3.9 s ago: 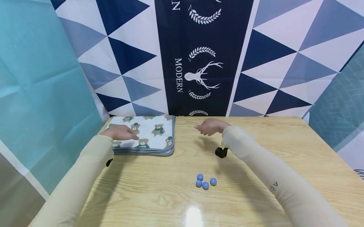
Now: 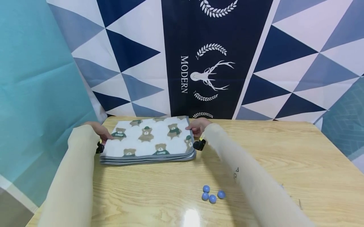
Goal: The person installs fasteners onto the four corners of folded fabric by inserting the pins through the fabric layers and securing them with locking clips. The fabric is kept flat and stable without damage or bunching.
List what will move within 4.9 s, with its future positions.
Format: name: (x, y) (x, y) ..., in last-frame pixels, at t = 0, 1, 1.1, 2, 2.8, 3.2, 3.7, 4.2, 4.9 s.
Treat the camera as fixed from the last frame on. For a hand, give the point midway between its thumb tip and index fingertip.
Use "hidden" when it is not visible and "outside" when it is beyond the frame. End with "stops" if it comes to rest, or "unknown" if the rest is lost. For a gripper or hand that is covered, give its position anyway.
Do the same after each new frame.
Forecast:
folded bear-print blanket: (148, 140) (182, 144) (185, 144) (199, 146) (208, 148) stops
left hand: (117, 140) (149, 142) (152, 142) (166, 145) (173, 147) (173, 148) (184, 136) (246, 155) (261, 168)
right hand: (193, 129) (227, 134) (230, 135) (244, 137) (256, 140) (256, 141) (265, 146) (280, 174) (292, 190)

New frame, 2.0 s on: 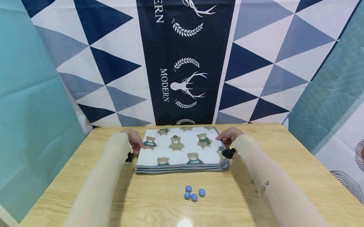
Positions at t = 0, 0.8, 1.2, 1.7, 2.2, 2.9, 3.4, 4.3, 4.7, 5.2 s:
folded bear-print blanket: (181, 149) (188, 149) stops
blue-headed fastener pin: (253, 180) (253, 180) (253, 180) (253, 180) (253, 180) hidden hidden (223, 145) (221, 144) hidden
left hand: (150, 149) (157, 151) (157, 151) (165, 140) (221, 154) (235, 164) (231, 166) (221, 140) stops
right hand: (225, 139) (231, 140) (231, 141) (239, 145) (250, 168) (260, 181) (256, 175) (230, 146) (227, 144) (225, 141)

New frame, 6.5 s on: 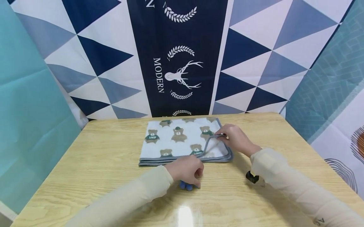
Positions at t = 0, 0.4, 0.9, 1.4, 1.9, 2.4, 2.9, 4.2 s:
blue dome locking clip: (199, 171) (199, 166) (201, 135) (209, 132) stops
left hand: (205, 181) (208, 168) (209, 133) (217, 130) stops

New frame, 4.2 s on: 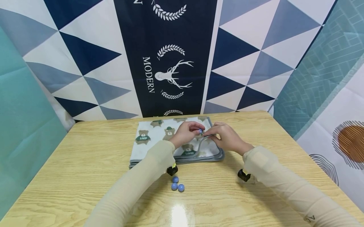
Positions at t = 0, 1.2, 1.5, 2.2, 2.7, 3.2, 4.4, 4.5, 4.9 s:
left hand: (208, 130) (208, 130) (209, 131) (209, 131) (208, 131) (208, 131) (210, 132) (210, 132) (199, 135)

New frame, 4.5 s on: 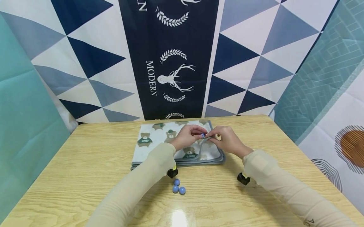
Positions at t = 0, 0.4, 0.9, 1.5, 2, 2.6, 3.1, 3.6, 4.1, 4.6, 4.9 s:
blue dome locking clip: (203, 136) (204, 137) (210, 142) (206, 138) hidden hidden hidden hidden hidden hidden hidden
blue-headed fastener pin: hidden hidden hidden hidden hidden (183, 121) (169, 123) stops
left hand: (211, 134) (200, 137) (174, 155) (210, 142) (215, 141) (187, 124) (171, 126) (174, 126) (219, 146) (221, 157) (217, 158)
right hand: (213, 139) (215, 141) (221, 145) (218, 141) (219, 138) (235, 145) (241, 152) (243, 159) (247, 179) (247, 187) (243, 184)

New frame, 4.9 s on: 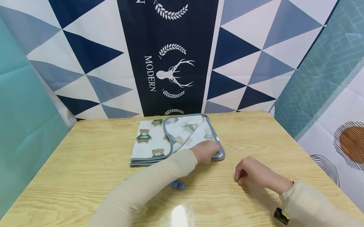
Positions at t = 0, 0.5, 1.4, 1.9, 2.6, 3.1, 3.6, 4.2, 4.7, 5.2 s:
blue dome locking clip: (176, 179) (176, 179) (176, 179) (176, 179) (176, 179) (176, 179) (176, 180) (185, 137) (197, 129) (199, 129)
clear-headed metal pin: hidden (219, 145) (206, 136) hidden hidden hidden hidden hidden hidden hidden
left hand: (217, 155) (209, 134) (206, 131) (208, 133) (210, 133) (192, 164) (187, 177) (192, 136) (204, 128) (206, 128)
right hand: (243, 181) (226, 147) (213, 136) (213, 135) (214, 130) (216, 133) (216, 133) (214, 133) stops

